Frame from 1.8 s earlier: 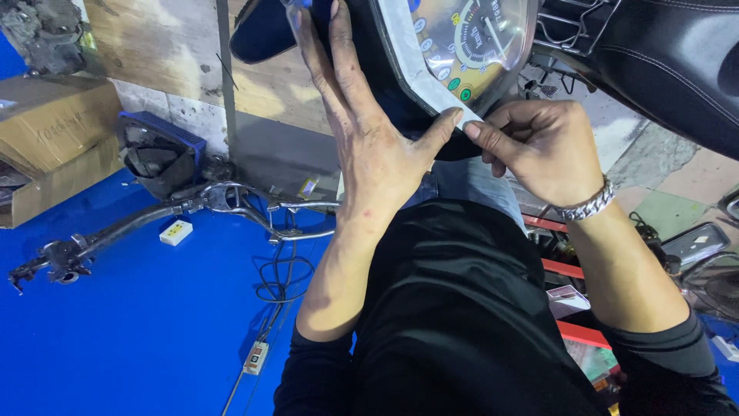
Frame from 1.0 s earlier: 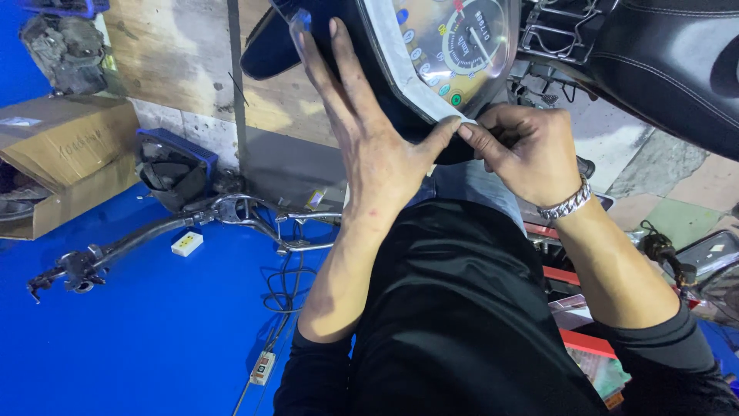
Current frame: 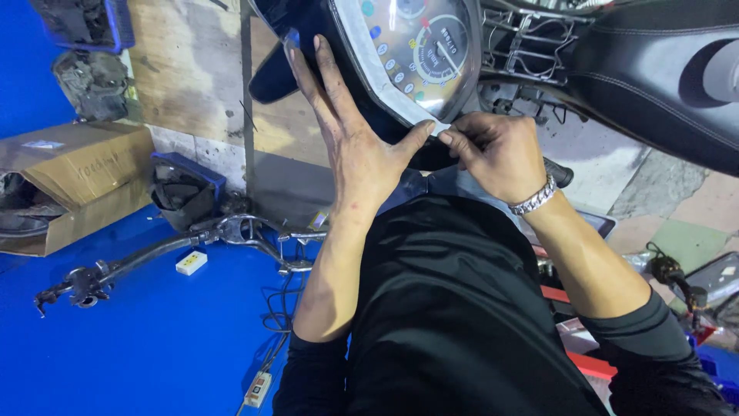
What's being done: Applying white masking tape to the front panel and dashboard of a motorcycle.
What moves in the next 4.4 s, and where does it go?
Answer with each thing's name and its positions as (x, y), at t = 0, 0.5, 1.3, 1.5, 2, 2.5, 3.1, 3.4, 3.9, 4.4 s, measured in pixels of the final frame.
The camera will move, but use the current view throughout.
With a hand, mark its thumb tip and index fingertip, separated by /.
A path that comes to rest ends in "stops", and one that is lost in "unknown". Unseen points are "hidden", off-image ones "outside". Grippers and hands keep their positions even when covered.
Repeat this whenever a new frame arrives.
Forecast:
long white masking tape strip: (378, 81) (382, 75) (381, 70) (383, 66) (395, 39) (391, 44) (396, 55) stops
left hand: (436, 125)/(323, 51) (445, 132)/(330, 62) (410, 100)/(336, 73) (422, 115)/(337, 74) (426, 129)/(355, 67) (410, 119)/(333, 63) stops
right hand: (446, 138)/(459, 138) (450, 148)/(483, 136) (457, 146)/(483, 134) (457, 135)/(484, 128) (444, 117)/(456, 116) (439, 120)/(449, 113) (423, 118)/(436, 112) (420, 115)/(432, 109) stops

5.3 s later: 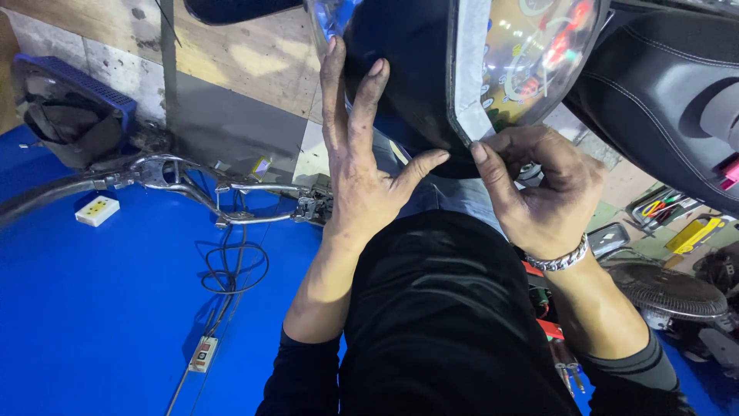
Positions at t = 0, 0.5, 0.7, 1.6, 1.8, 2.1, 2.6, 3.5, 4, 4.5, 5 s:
left hand: (457, 152)/(382, 71) (456, 151)/(381, 70) (455, 152)/(382, 72) (457, 153)/(382, 72) (457, 152)/(380, 71) (458, 151)/(380, 71) (454, 152)/(380, 79) (456, 153)/(384, 74) (459, 155)/(385, 75) (458, 158)/(385, 78) (477, 161)/(392, 93)
right hand: (479, 147)/(492, 148) (477, 140)/(489, 142) (482, 156)/(496, 156) (478, 158)/(492, 164) (474, 155)/(489, 163) (470, 160)/(484, 166) (474, 138)/(493, 154) (485, 176)/(500, 142) (449, 183)/(471, 132) (443, 178)/(466, 128) (477, 225)/(508, 183)

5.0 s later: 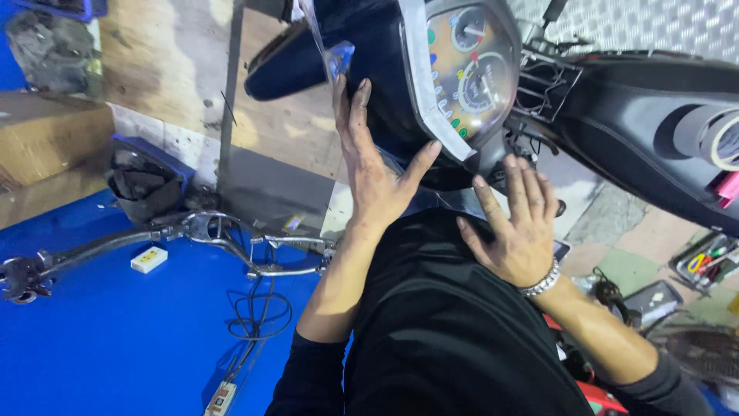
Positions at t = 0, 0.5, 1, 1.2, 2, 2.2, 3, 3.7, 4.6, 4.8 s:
white masking tape roll: (724, 140) (724, 140) (724, 140) (724, 140) (724, 140) (724, 140) (724, 140) (724, 140) (724, 140) (718, 159)
left hand: (444, 148)/(365, 88) (469, 159)/(383, 97) (419, 120)/(384, 104) (401, 125)/(379, 104) (423, 71)/(363, 55) (411, 36)/(355, 10) (423, 89)/(401, 25) (429, 161)/(428, 109) (524, 148)/(530, 116) (558, 181)/(565, 162)
right hand: (460, 218)/(479, 173) (472, 187)/(520, 129) (452, 203)/(462, 156) (443, 196)/(450, 146) (457, 205)/(461, 165) (460, 206)/(465, 166) (474, 208)/(500, 157) (464, 83)/(486, 43) (636, 197)/(673, 189) (632, 177)/(678, 160)

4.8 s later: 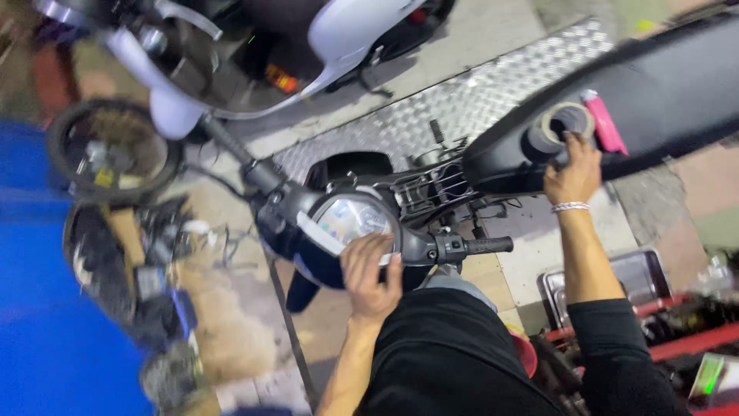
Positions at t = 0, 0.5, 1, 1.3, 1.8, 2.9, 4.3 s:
white masking tape roll: (568, 122) (572, 123) (561, 149) (449, 214) (373, 243) (321, 297) (414, 314)
left hand: (398, 252)/(393, 239) (418, 249)/(413, 237) (433, 246)/(432, 231) (438, 237)/(432, 220) (396, 252)/(396, 253) (349, 289)/(349, 288) (391, 290)/(385, 290)
right hand: (553, 166)/(564, 134) (560, 145)/(564, 132) (543, 171)/(546, 160) (458, 233)/(455, 214) (413, 268)/(410, 241) (362, 306)/(372, 285) (404, 306)/(403, 288)

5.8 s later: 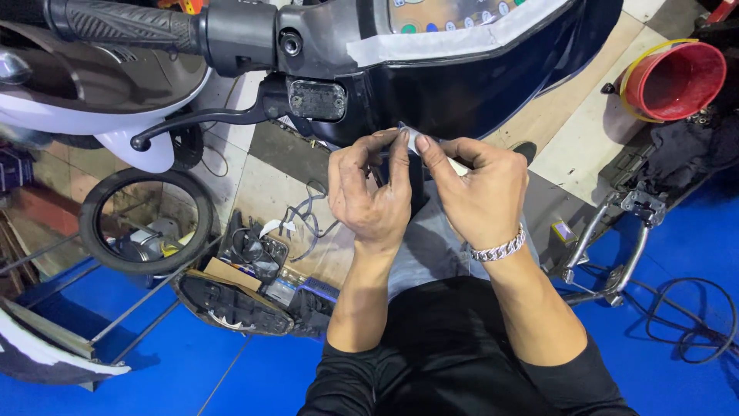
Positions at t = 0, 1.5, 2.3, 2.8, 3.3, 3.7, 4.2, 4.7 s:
white masking tape roll: (445, 165) (448, 155) (446, 166) (457, 166) (455, 179) (446, 182) (444, 173) (444, 166)
left hand: (403, 125)/(386, 136) (405, 140)/(402, 114) (411, 125)/(398, 128) (414, 127)/(429, 159) (413, 130)/(433, 149) (413, 145)/(407, 142) (402, 164)/(405, 142) (396, 173)/(412, 140)

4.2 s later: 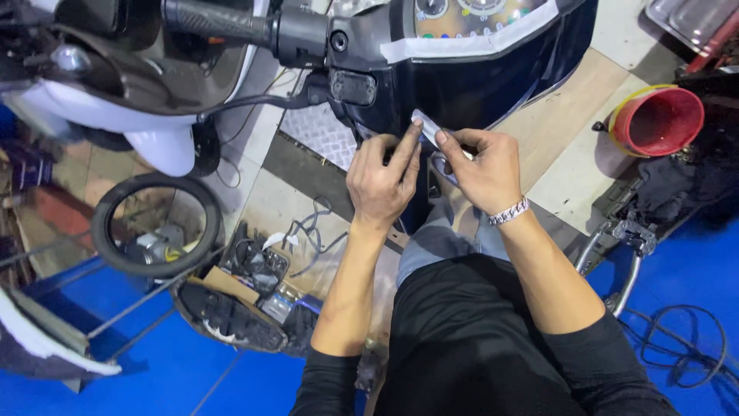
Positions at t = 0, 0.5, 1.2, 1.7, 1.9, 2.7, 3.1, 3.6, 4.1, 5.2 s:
white masking tape roll: (455, 157) (456, 153) (484, 166) (482, 153) (481, 153) (479, 152) (484, 151) (482, 144) (479, 144) (482, 138)
left hand: (417, 142)/(420, 121) (411, 153)/(426, 122) (402, 155)/(424, 124) (402, 156)/(422, 123) (400, 156)/(422, 124) (411, 159)/(437, 134) (409, 159)/(435, 134) (409, 160)/(436, 134) (409, 158)/(438, 136) (417, 164)/(442, 142)
right hand: (441, 136)/(439, 150) (445, 132)/(444, 145) (465, 153)/(464, 154) (466, 144)/(468, 145) (464, 142)/(466, 145) (462, 144)/(463, 144) (465, 146)/(469, 142) (459, 140)/(462, 141) (461, 145)/(460, 141) (465, 137)/(469, 133)

